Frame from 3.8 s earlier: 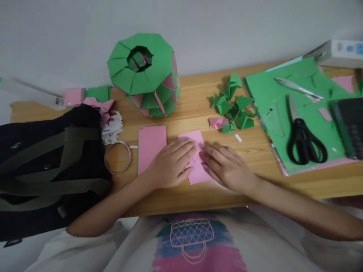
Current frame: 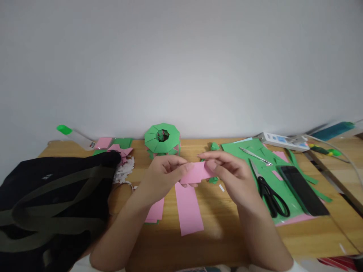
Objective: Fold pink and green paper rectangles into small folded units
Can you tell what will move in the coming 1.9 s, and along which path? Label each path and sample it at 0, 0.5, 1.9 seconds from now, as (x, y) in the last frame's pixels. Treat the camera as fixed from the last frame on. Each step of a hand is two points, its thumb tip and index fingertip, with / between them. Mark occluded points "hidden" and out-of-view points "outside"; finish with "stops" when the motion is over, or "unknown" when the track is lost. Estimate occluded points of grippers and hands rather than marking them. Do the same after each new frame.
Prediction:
pink paper piece with folds: (196, 172) (196, 173) (194, 162)
left hand: (194, 166)/(194, 177) (194, 166)/(194, 179) (196, 159)/(187, 170)
right hand: (206, 163)/(200, 160) (203, 165)/(202, 170) (208, 164)/(199, 156)

